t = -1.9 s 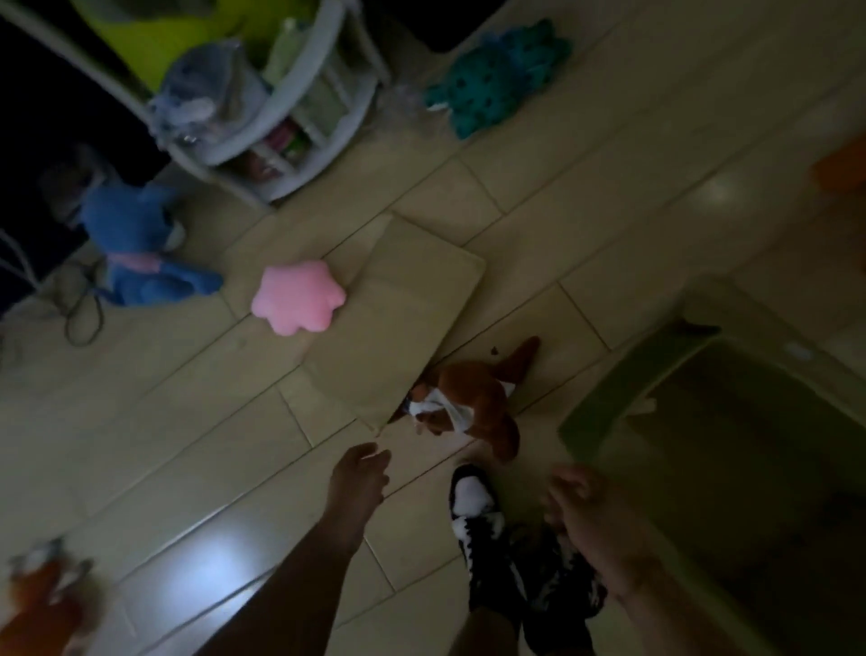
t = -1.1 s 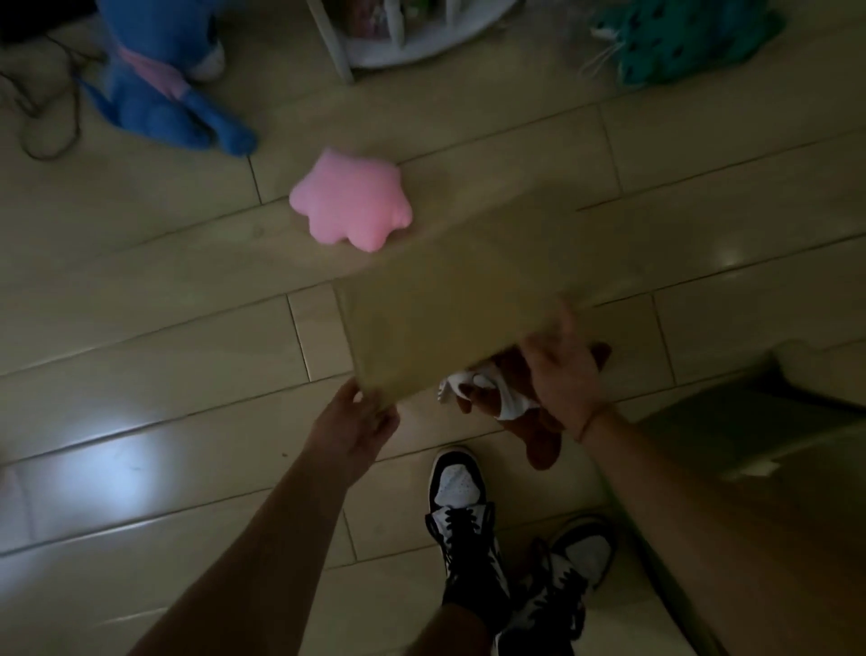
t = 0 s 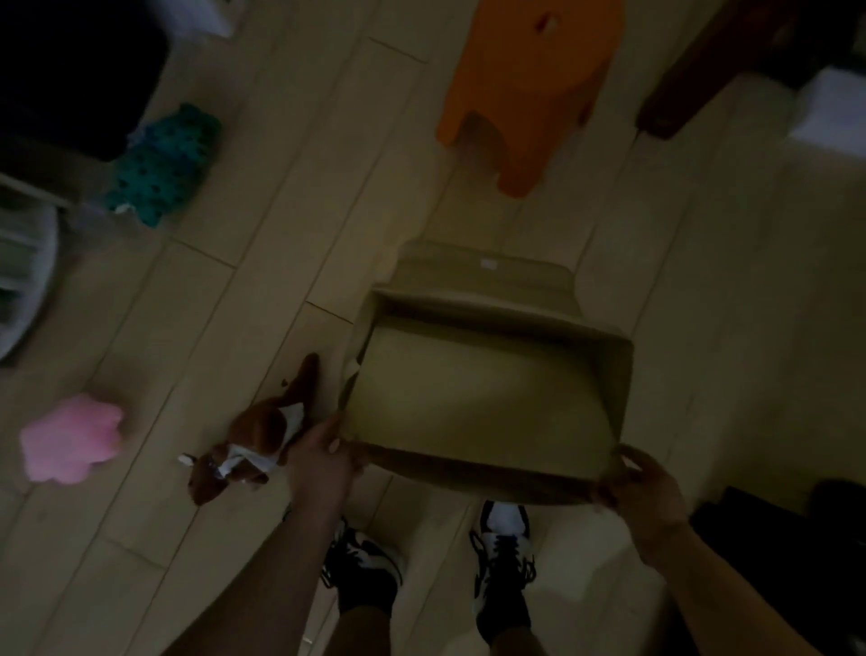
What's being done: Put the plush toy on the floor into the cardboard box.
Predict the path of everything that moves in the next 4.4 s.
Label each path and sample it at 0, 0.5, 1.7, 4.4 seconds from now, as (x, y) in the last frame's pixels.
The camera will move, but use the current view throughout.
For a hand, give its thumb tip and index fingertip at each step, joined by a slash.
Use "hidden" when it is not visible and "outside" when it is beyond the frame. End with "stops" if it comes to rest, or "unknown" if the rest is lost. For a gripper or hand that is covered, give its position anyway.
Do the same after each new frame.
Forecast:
left hand: (347, 445)/(342, 412) (391, 473)/(377, 449) (300, 494)/(312, 461) outside
right hand: (605, 484)/(615, 458) (569, 495)/(566, 482) (456, 475)/(462, 458) outside

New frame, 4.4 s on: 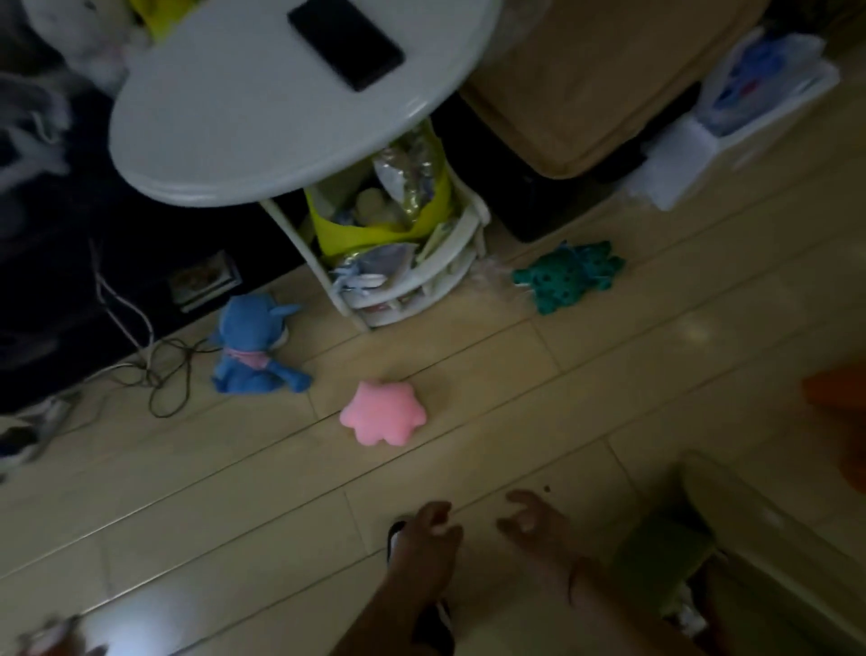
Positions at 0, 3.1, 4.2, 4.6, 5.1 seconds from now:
green spotted frog plush: (568, 275) (568, 275) (568, 275) (571, 272) (642, 264)
left hand: (458, 525)/(453, 502) (634, 581)/(641, 576) (596, 248)/(576, 251) (563, 302)/(552, 306) (647, 257)/(609, 273)
right hand: (487, 505)/(485, 482) (807, 630)/(811, 590) (642, 241)/(655, 234) (595, 297)/(602, 297) (681, 285)/(700, 236)

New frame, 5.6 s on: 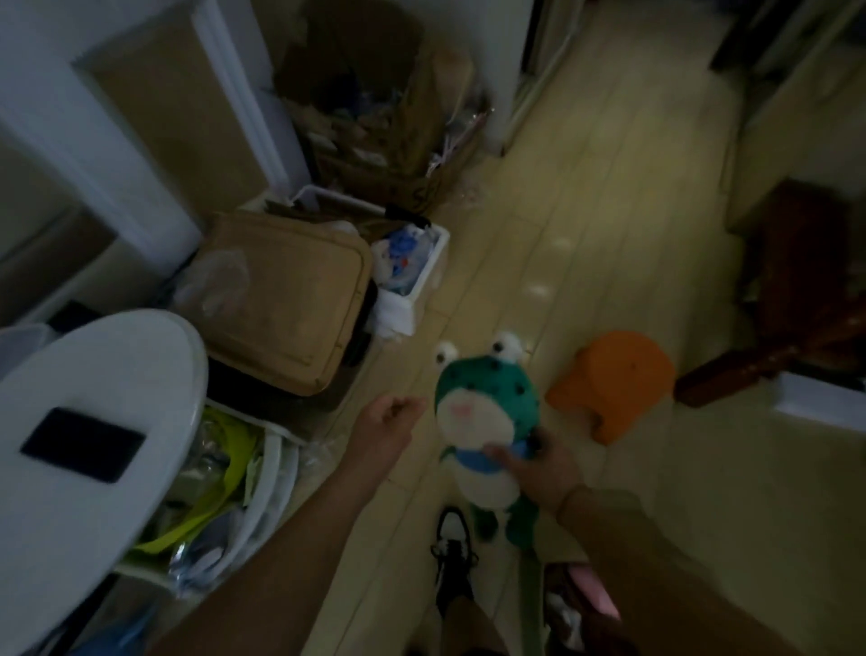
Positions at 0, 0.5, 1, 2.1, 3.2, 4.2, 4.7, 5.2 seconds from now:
green spotted frog plush: (487, 433) (585, 645) outside (631, 654) hidden hidden hidden hidden
left hand: (429, 397)/(419, 420) outside/(567, 647) outside outside/(588, 611) outside outside outside outside
right hand: (483, 448)/(498, 425) outside/(686, 619) outside (645, 650)/(636, 617) outside outside outside outside

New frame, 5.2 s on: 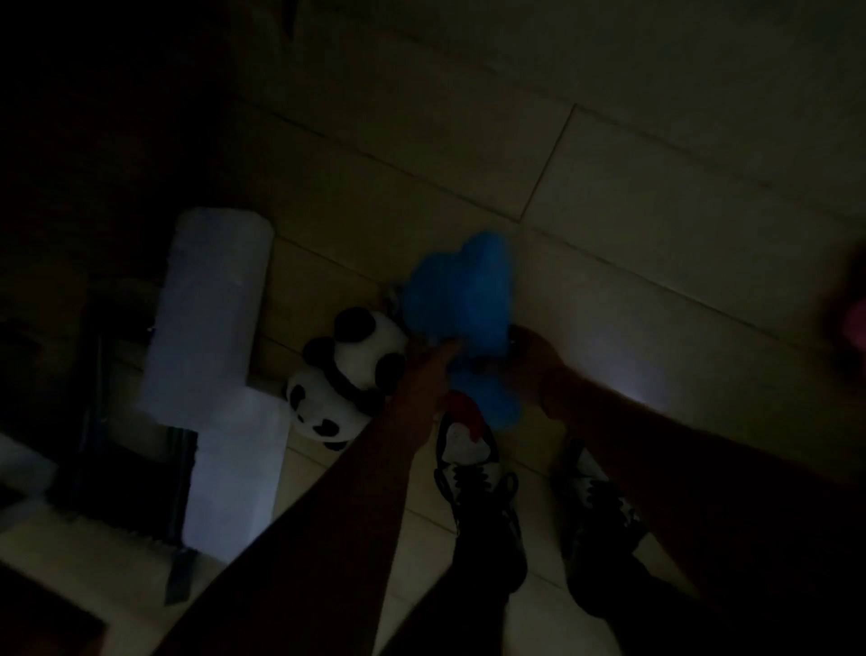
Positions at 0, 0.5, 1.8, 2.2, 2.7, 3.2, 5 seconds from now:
blue plush with red tip: (464, 318) hidden outside outside outside outside hidden

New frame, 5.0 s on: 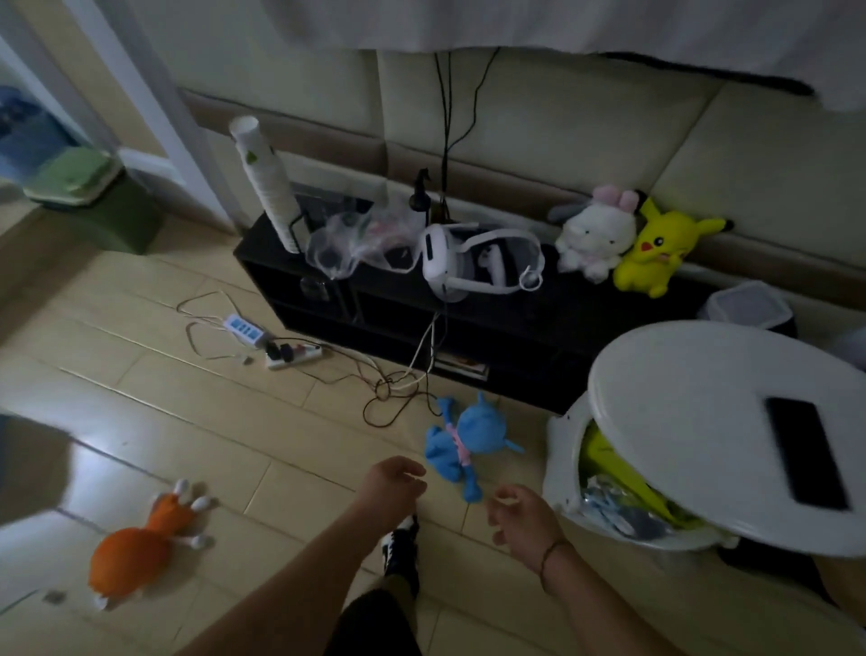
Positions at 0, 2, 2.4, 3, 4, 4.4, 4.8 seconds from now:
blue plush with pink scarf: (464, 440) outside outside outside outside outside hidden
left hand: (417, 485)/(423, 477) outside/(696, 646) unknown
right hand: (484, 500)/(487, 494) outside unknown

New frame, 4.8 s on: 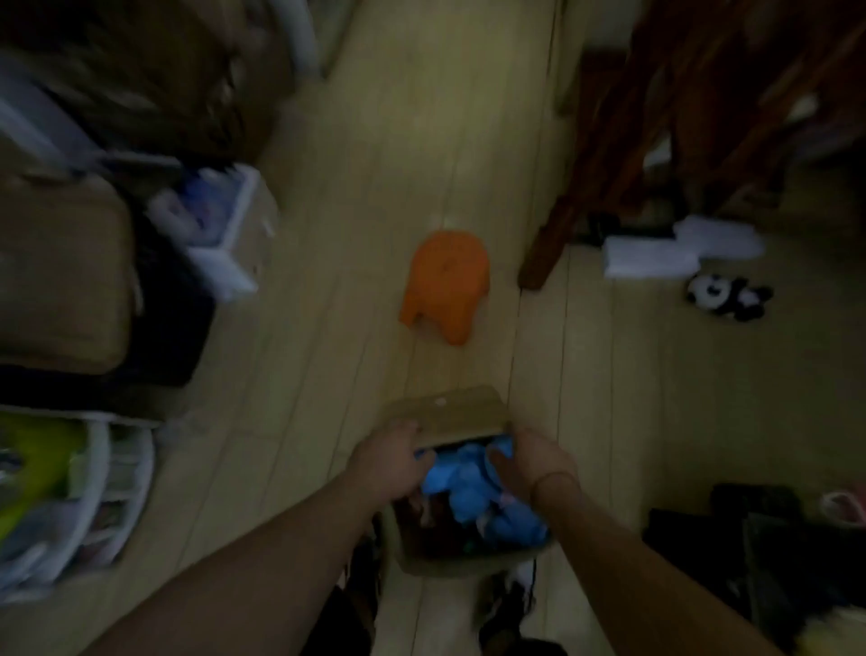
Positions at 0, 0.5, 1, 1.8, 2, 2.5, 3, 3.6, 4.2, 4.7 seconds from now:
left hand: (440, 445)/(426, 439) outside unknown
right hand: (488, 442)/(505, 429) (221, 646)/(232, 560) unknown

